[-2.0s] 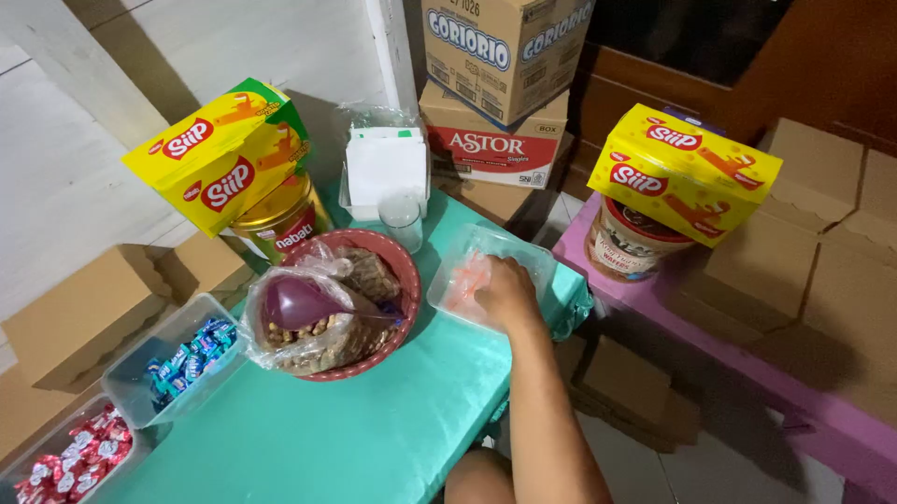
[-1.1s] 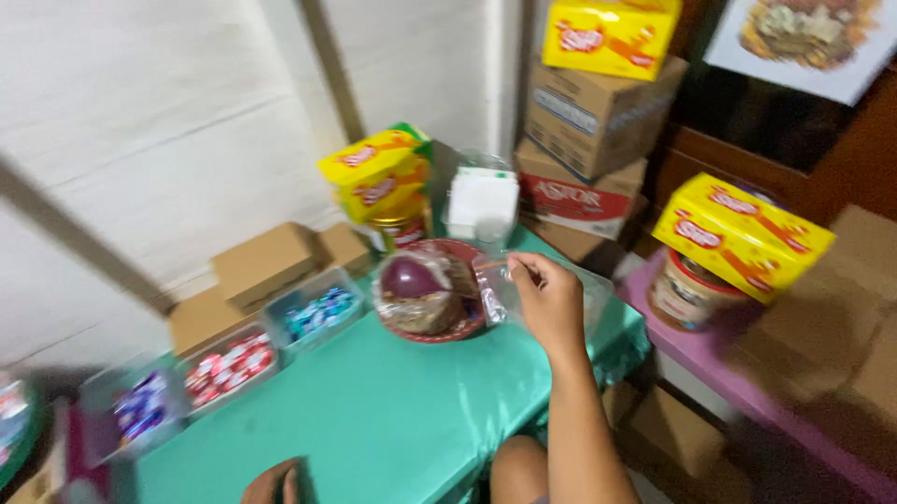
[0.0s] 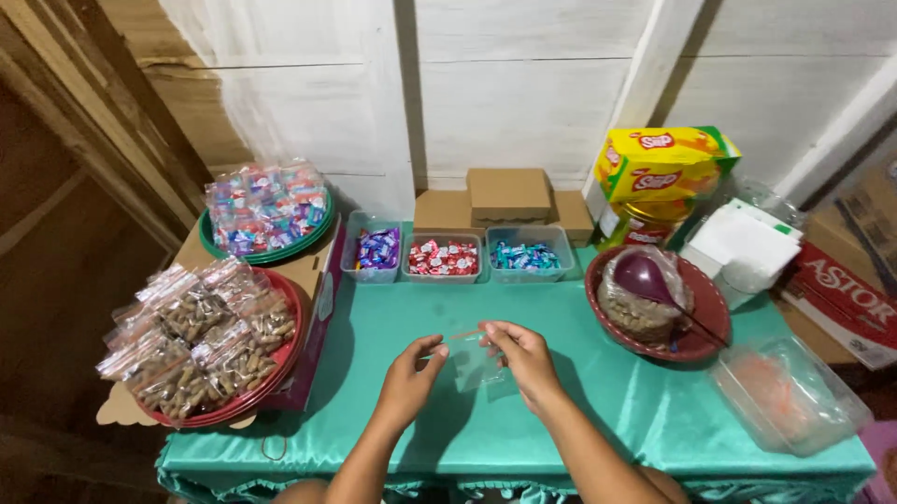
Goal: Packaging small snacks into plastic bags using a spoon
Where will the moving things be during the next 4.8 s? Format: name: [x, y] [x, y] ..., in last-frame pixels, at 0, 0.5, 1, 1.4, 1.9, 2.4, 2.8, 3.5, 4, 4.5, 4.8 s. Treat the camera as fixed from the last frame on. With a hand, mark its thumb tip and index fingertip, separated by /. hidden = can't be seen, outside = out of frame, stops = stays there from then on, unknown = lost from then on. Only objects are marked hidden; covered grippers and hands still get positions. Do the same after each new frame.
small clear zip bag: [474, 361] [476, 359] [477, 352] [482, 359] [494, 338] [489, 332] [486, 330] [481, 338] [488, 340] [490, 348] [487, 348]
left hand: [443, 352]/[442, 339] [467, 333]/[474, 339] [463, 325]/[475, 337] [476, 330]/[484, 335] [498, 331]/[497, 328] [488, 339]/[486, 336] [485, 328]/[489, 311] [473, 317]/[478, 314] [471, 317]/[483, 316] [487, 321]/[496, 319] [489, 323]/[492, 323]
right hand: [490, 328]/[480, 326] [490, 331]/[484, 333] [488, 326]/[481, 327] [495, 330]/[489, 329] [499, 315]/[498, 335] [496, 324]/[494, 314] [494, 327]/[486, 312] [506, 314]/[497, 316] [512, 311]/[501, 314] [507, 313]/[496, 319] [502, 315]/[495, 320]

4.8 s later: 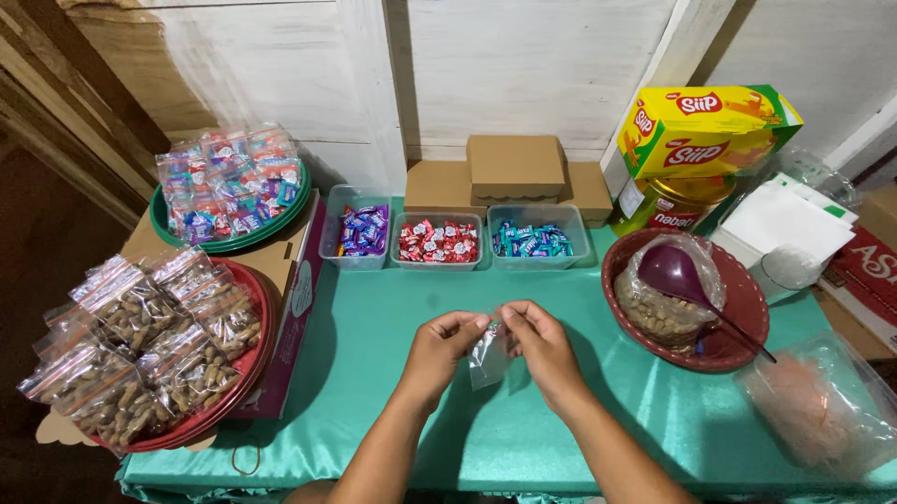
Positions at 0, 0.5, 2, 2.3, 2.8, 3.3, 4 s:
small clear zip bag: [488, 350] [487, 326] [484, 329] [481, 328] [480, 327] [477, 328] [485, 317]
left hand: [491, 323]/[495, 322] [488, 330]/[492, 325] [482, 331]/[482, 327] [479, 332]/[476, 319] [476, 330]/[472, 328] [470, 328]/[469, 328] [461, 303]/[466, 303]
right hand: [507, 312]/[498, 317] [503, 316]/[497, 321] [491, 328]/[487, 322] [492, 335]/[485, 328] [491, 335]/[493, 322] [504, 332]/[484, 332] [498, 326]/[496, 317]

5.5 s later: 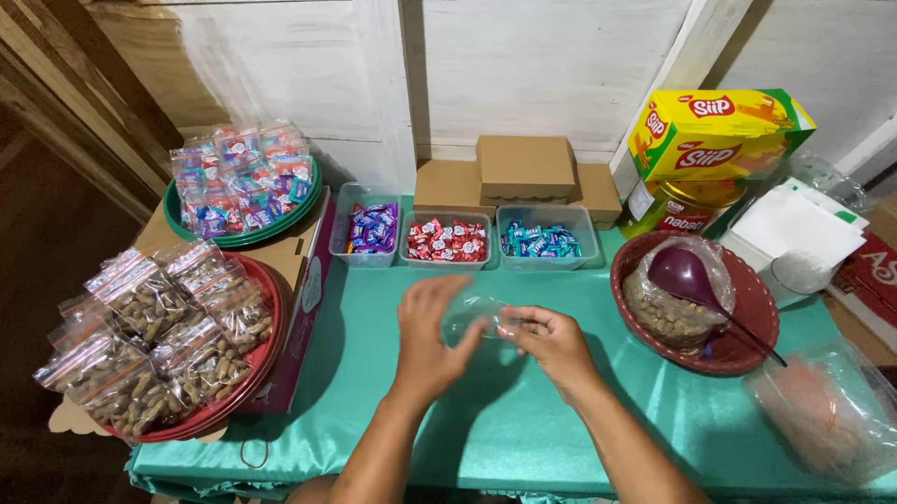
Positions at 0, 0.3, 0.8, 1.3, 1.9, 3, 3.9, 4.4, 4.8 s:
small clear zip bag: [481, 321] [497, 332] [496, 333] [485, 329] [473, 321] [495, 338] stops
left hand: [485, 322]/[474, 277] [495, 358]/[501, 308] [495, 346]/[497, 314] [495, 336]/[489, 303] [492, 328]/[483, 302] [508, 346]/[501, 323] stops
right hand: [497, 334]/[501, 314] [497, 341]/[495, 326] [503, 331]/[498, 324] [512, 331]/[496, 323] [629, 284]/[622, 271] [722, 313]/[710, 303] [718, 318]/[709, 312] [709, 321]/[705, 317] [706, 319]/[695, 319]

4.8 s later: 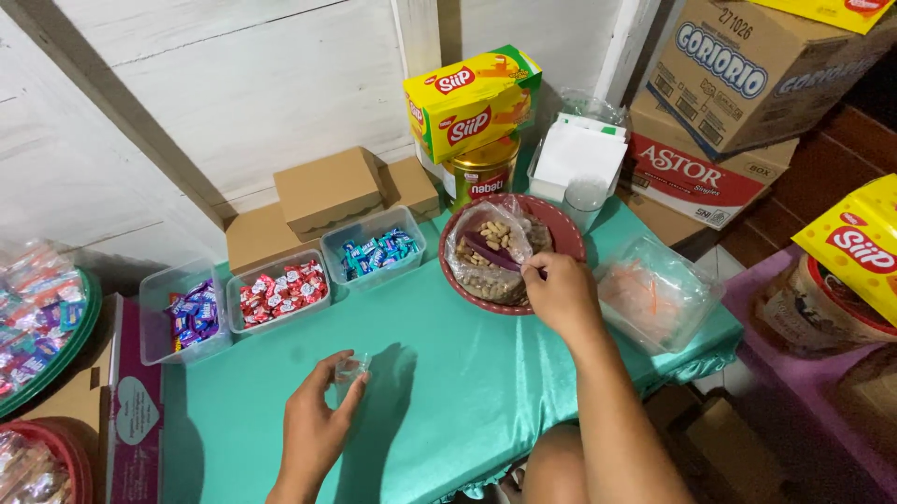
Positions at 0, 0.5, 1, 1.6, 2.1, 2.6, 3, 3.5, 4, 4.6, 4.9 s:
small clear zip bag: [350, 374] [349, 373] [345, 373] [328, 372] [317, 368] [306, 365] [305, 368] [305, 376] [321, 376] [332, 378] [334, 379]
purple plastic spoon: [498, 256] [498, 250] [499, 247] [462, 251] [336, 326] [295, 348] [291, 352] [350, 292] [493, 228] [500, 252] [500, 251]
left hand: [364, 379]/[352, 355] [362, 379]/[352, 355] [361, 378]/[347, 353] [353, 372]/[327, 341] [339, 366]/[305, 343] [331, 364]/[300, 342] [324, 362]/[305, 345] [321, 364]/[300, 341] [331, 366]/[320, 345] [341, 365]/[330, 348] [343, 367]/[332, 350]
right hand: [529, 270]/[523, 272] [531, 267]/[528, 269] [530, 265]/[528, 263] [500, 269]/[502, 265] [389, 331]/[386, 323] [352, 347]/[345, 335] [348, 351]/[341, 340] [405, 311]/[400, 300] [527, 250]/[524, 242] [525, 266]/[524, 260] [523, 264]/[522, 258]

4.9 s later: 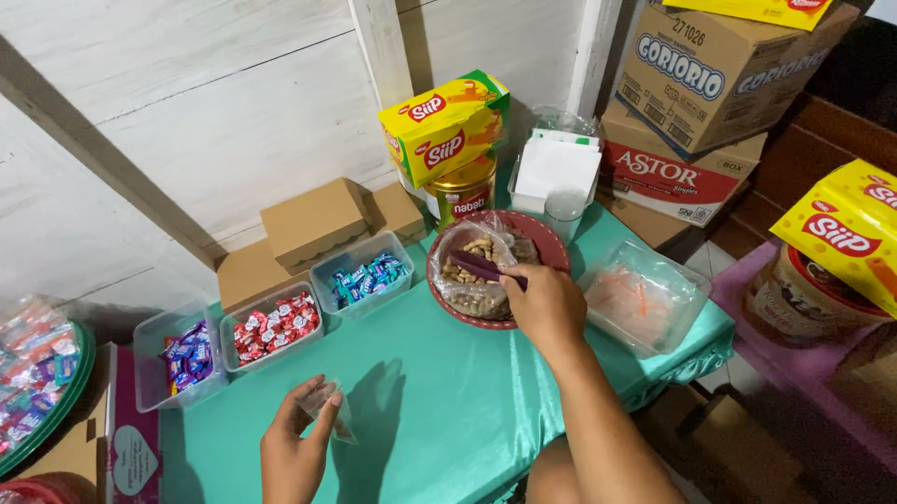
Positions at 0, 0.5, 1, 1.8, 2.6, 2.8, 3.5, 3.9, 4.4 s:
small clear zip bag: [328, 410] [328, 410] [327, 413] [323, 402] [311, 400] [307, 400] [306, 399] [307, 404] [316, 405]
purple plastic spoon: [482, 267] [481, 262] [482, 260] [482, 260] [327, 360] [314, 367] [314, 365] [383, 287] [480, 248]
left hand: [336, 397]/[325, 381] [338, 396]/[328, 381] [338, 398]/[328, 382] [341, 399]/[328, 377] [329, 400]/[306, 372] [325, 397]/[304, 378] [322, 397]/[301, 371] [332, 403]/[310, 375] [333, 401]/[321, 378]
right hand: [506, 278]/[505, 273] [507, 277]/[506, 272] [508, 278]/[507, 270] [508, 273]/[514, 274] [367, 366]/[364, 351] [355, 375]/[349, 360] [360, 373]/[352, 357] [428, 305]/[421, 301] [518, 273]/[511, 265]

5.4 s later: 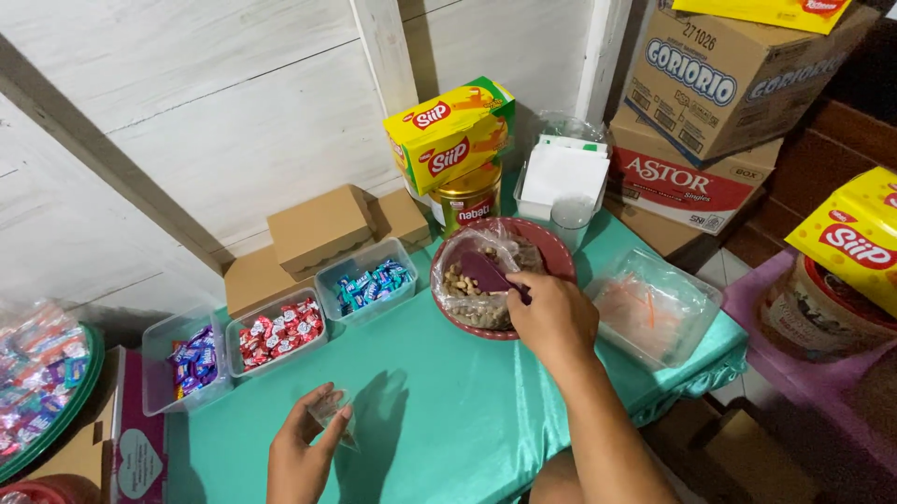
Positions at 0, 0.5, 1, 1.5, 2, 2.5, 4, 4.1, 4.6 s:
small clear zip bag: [332, 416] [333, 416] [332, 417] [328, 409] [327, 405] [313, 403] [326, 409] [330, 412] [338, 415]
purple plastic spoon: [489, 274] [484, 275] [485, 271] [465, 273] [373, 333] [318, 377] [471, 242] [483, 252] [473, 274]
left hand: [346, 409]/[335, 387] [347, 409]/[334, 387] [347, 408]/[333, 387] [347, 408]/[333, 383] [346, 406]/[318, 374] [333, 403]/[310, 379] [342, 406]/[331, 383] [345, 409]/[333, 386] [352, 410]/[338, 390]
right hand: [515, 293]/[509, 277] [512, 293]/[505, 282] [514, 288]/[511, 281] [501, 293]/[498, 284] [414, 347]/[409, 333] [359, 384]/[347, 370] [503, 272]/[502, 256] [503, 278]/[510, 263] [496, 292]/[495, 279]

